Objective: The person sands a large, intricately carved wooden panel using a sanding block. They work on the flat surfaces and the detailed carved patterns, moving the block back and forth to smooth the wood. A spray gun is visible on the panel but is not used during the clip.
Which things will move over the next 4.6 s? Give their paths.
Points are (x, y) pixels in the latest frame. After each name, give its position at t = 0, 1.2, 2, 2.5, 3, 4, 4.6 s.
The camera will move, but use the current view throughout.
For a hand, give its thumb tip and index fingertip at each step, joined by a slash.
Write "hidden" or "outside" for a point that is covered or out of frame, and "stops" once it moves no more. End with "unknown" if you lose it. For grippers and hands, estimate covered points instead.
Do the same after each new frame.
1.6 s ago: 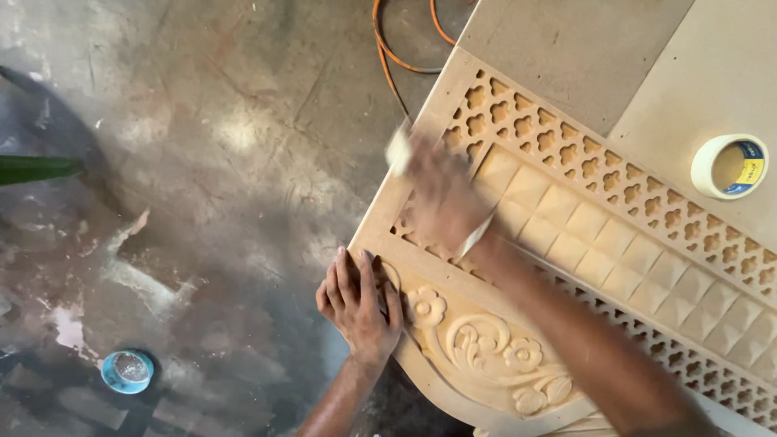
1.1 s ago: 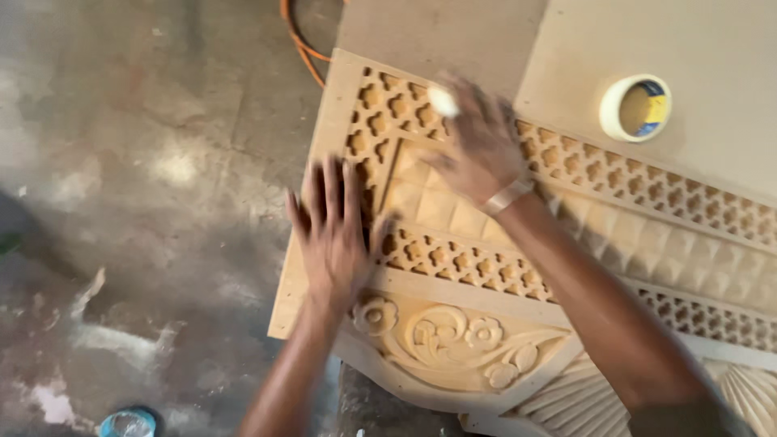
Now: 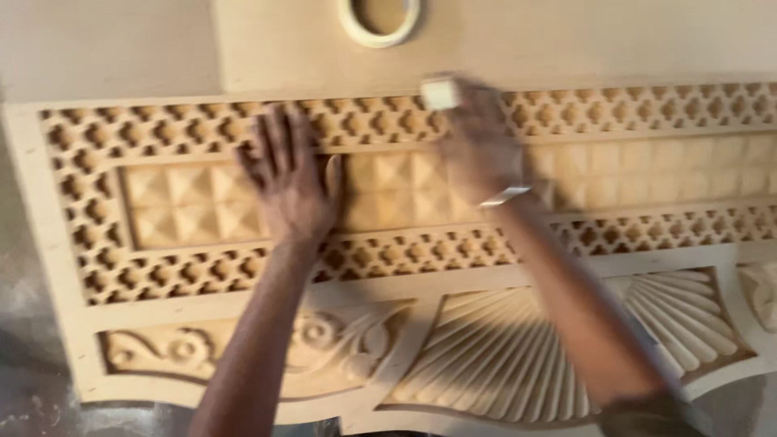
dark grey sandpaper block: (465, 95) (747, 70) outside outside outside (706, 218) (599, 220)
metal spray gun with orange hose: hidden outside outside outside outside (617, 365) (657, 353)
left hand: (332, 156)/(287, 112) (674, 131)/(654, 82) (752, 129)/(730, 83) (744, 123)/(726, 83) outside (676, 374)/(687, 375) (523, 265)/(517, 240)
right hand: (438, 143)/(445, 100) (718, 104)/(727, 62) outside outside outside (702, 232)/(702, 215) (587, 268)/(571, 230)

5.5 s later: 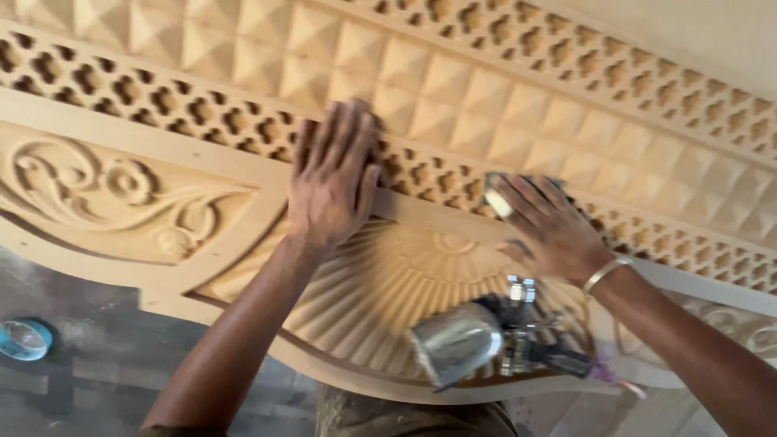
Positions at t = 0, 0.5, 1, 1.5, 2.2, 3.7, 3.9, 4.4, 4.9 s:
dark grey sandpaper block: (524, 192) (396, 162) (219, 101) outside outside (167, 108) (190, 110) (358, 165) (423, 183)
left hand: (367, 164)/(359, 118) (78, 84)/(45, 19) (45, 70)/(14, 8) outside outside outside outside (129, 109)/(97, 55) (117, 101)/(83, 48)
right hand: (496, 251)/(486, 196) (359, 229)/(351, 155) (213, 184)/(173, 96) outside (0, 163)/outside (160, 193)/(138, 118) (178, 194)/(160, 123) (344, 236)/(319, 157) (402, 251)/(371, 175)

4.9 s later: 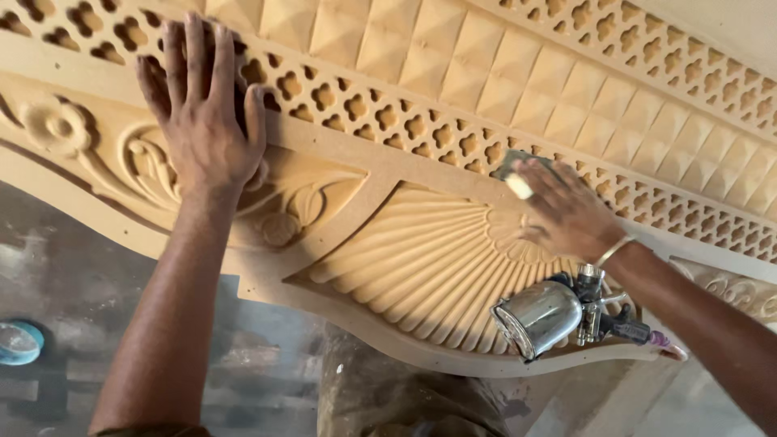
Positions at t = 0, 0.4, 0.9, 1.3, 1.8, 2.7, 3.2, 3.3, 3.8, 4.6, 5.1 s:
dark grey sandpaper block: (532, 171) (459, 149) (516, 163) (595, 195) (674, 217) outside (761, 249) outside outside (765, 233) outside
left hand: (248, 86)/(215, 29) (400, 117)/(350, 73) (442, 141)/(397, 94) (433, 143)/(387, 99) (522, 151)/(469, 101) (733, 219)/(737, 176) (716, 219)/(726, 178) (712, 217)/(721, 177) (719, 216)/(722, 176) (726, 270)/(742, 234) outside
right hand: (499, 236)/(484, 164) (447, 223)/(436, 164) (510, 227)/(512, 182) (578, 243)/(574, 204) (650, 260)/(648, 223) (764, 302)/(753, 263) (749, 301)/(742, 263) outside outside (738, 272)/(775, 242) outside

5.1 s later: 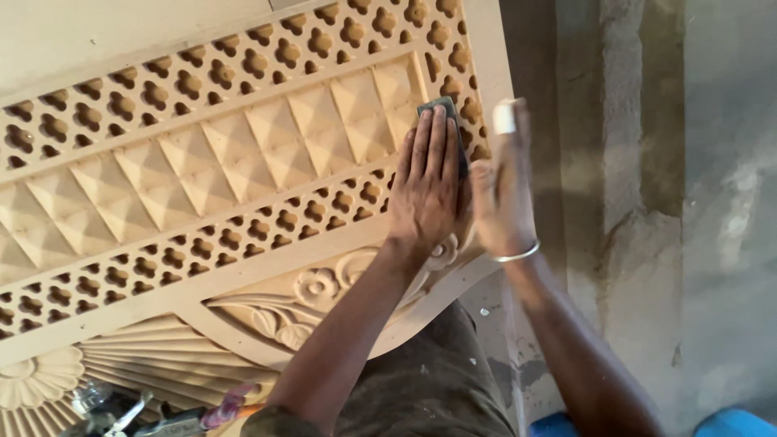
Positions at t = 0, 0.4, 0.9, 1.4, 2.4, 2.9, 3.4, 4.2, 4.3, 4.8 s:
dark grey sandpaper block: (442, 136) (453, 82) outside (452, 10) (455, 132) (441, 45) (424, 34) (387, 27) (229, 95) (389, 43)
left hand: (466, 173)/(443, 121) (515, 131)/(464, 58) (518, 46)/outside (527, 56)/outside (509, 163)/(460, 98) (505, 117)/(463, 39) (464, 115)/(435, 45) (161, 103)/(121, 51) (149, 98)/(123, 48) (139, 100)/(125, 51)
right hand: (470, 170)/(503, 120) (524, 94)/(515, 84) (515, 109)/(489, 96) (514, 107)/(482, 102) (518, 103)/(484, 99) (514, 107)/(480, 115) (524, 106)/(532, 84) (342, 79)/(351, 31) (196, 169)/(205, 103) (314, 115)/(333, 39)

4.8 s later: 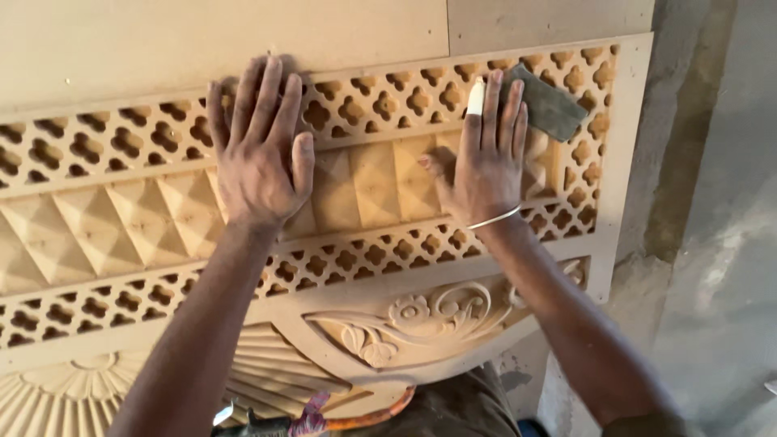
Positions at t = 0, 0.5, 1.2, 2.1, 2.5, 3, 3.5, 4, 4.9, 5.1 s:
dark grey sandpaper block: (544, 103) (521, 102) (503, 77) (339, 100) (387, 114) (539, 119) (503, 120) (461, 114) (265, 141) (114, 173)
left hand: (300, 126)/(284, 70) (303, 130)/(281, 73) (285, 121)/(252, 73) (278, 118)/(249, 73) (273, 122)/(245, 71) (281, 122)/(255, 67) (282, 125)/(249, 69) (288, 121)/(249, 64) (94, 193)/(54, 138) (72, 193)/(26, 137)
right hand: (439, 151)/(486, 88) (513, 129)/(517, 94) (516, 112)/(502, 98) (380, 200)/(318, 123) (403, 212)/(350, 136) (458, 179)/(497, 93) (436, 126)/(499, 71) (421, 143)/(435, 115) (293, 237)/(245, 154) (180, 249)/(110, 183)

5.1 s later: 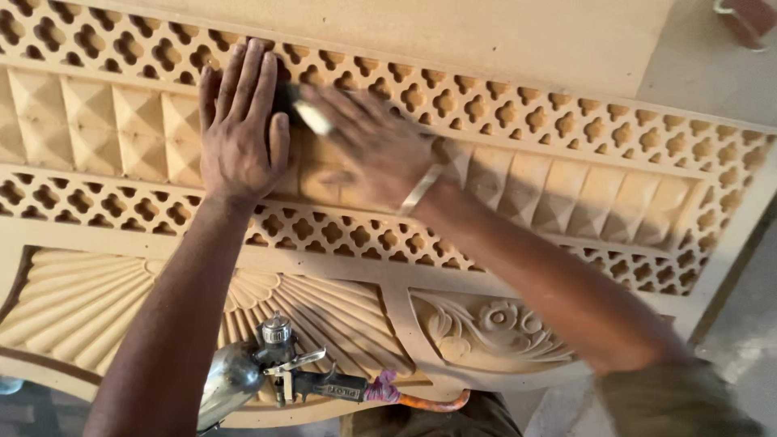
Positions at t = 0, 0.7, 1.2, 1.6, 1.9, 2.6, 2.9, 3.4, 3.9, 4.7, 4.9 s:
dark grey sandpaper block: (318, 104) (470, 119) (478, 103) (340, 78) (433, 96) outside (177, 46) (115, 61) (43, 61) outside outside
left hand: (287, 109)/(268, 49) (247, 128)/(232, 55) (224, 118)/(213, 49) (222, 116)/(212, 49) (228, 114)/(211, 49) outside outside outside outside outside outside
right hand: (334, 190)/(315, 112) (441, 189)/(451, 122) (461, 174)/(451, 96) (354, 166)/(325, 90) (427, 173)/(426, 90) outside (207, 141)/(143, 37) (134, 152)/(101, 68) (79, 154)/(23, 61) outside outside

